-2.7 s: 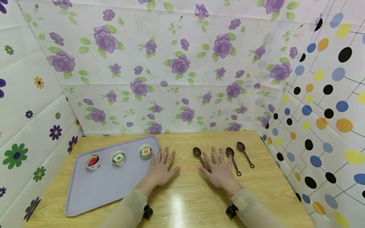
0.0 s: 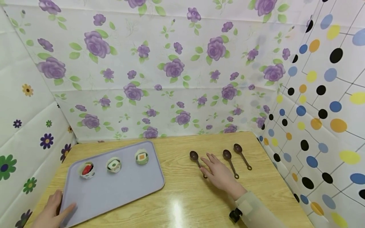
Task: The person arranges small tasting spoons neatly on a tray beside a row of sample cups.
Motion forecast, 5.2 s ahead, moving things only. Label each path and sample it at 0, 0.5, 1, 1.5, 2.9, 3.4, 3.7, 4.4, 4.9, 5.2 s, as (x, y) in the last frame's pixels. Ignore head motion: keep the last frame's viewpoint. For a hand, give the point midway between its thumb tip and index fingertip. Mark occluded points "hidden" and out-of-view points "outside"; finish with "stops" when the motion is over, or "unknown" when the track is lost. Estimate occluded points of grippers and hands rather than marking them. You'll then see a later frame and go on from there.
lavender plastic tray: (112, 182) (113, 182) (113, 181) (113, 182) (143, 173) stops
left hand: (69, 196) (70, 201) (70, 204) (71, 204) (104, 183) stops

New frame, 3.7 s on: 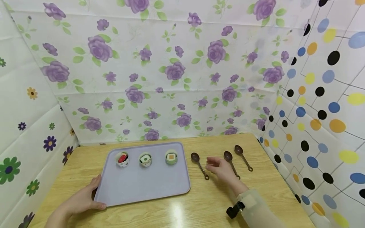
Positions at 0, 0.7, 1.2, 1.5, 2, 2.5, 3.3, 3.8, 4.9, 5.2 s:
brown tasting spoon: (200, 165) (200, 165) (200, 165) (200, 165) (200, 164) (200, 164) (202, 161) (198, 160) (178, 164) (174, 165)
right hand: (204, 161) (199, 165) (198, 166) (198, 168) (199, 168) (199, 168) (200, 165) (195, 163) (176, 167) (172, 168)

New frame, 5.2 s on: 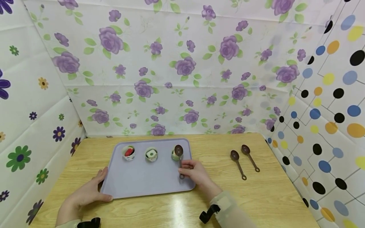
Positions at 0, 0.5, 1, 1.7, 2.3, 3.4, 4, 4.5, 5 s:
brown tasting spoon: (180, 161) (174, 164) (163, 166) (145, 165) (140, 161) stops
right hand: (178, 165) (172, 168) (161, 171) (143, 170) (137, 165) (135, 164) (135, 164) (136, 163) (139, 162)

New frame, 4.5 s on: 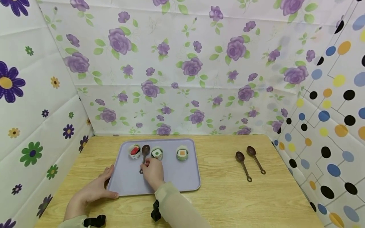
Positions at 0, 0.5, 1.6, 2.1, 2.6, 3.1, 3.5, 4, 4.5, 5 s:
right hand: (142, 162) (144, 161) (194, 150) (209, 149) (224, 148) (240, 153) (242, 160) (241, 164) stops

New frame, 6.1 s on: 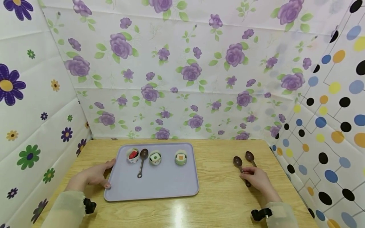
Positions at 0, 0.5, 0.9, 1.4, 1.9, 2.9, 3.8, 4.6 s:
brown tasting spoon: (242, 171) (242, 171) (242, 170) (242, 169) (238, 167) (222, 166) (194, 166) (173, 166)
right hand: (237, 171) (237, 172) (237, 171) (238, 169) (233, 168) (220, 166) (191, 168) (171, 168)

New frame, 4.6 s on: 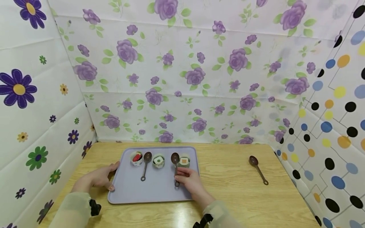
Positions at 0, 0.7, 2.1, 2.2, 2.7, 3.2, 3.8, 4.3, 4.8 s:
brown tasting spoon: (176, 169) (170, 165) stops
right hand: (174, 171) (168, 166) (166, 167) (166, 168) (166, 168) (168, 167) (169, 168) (168, 168) (178, 165)

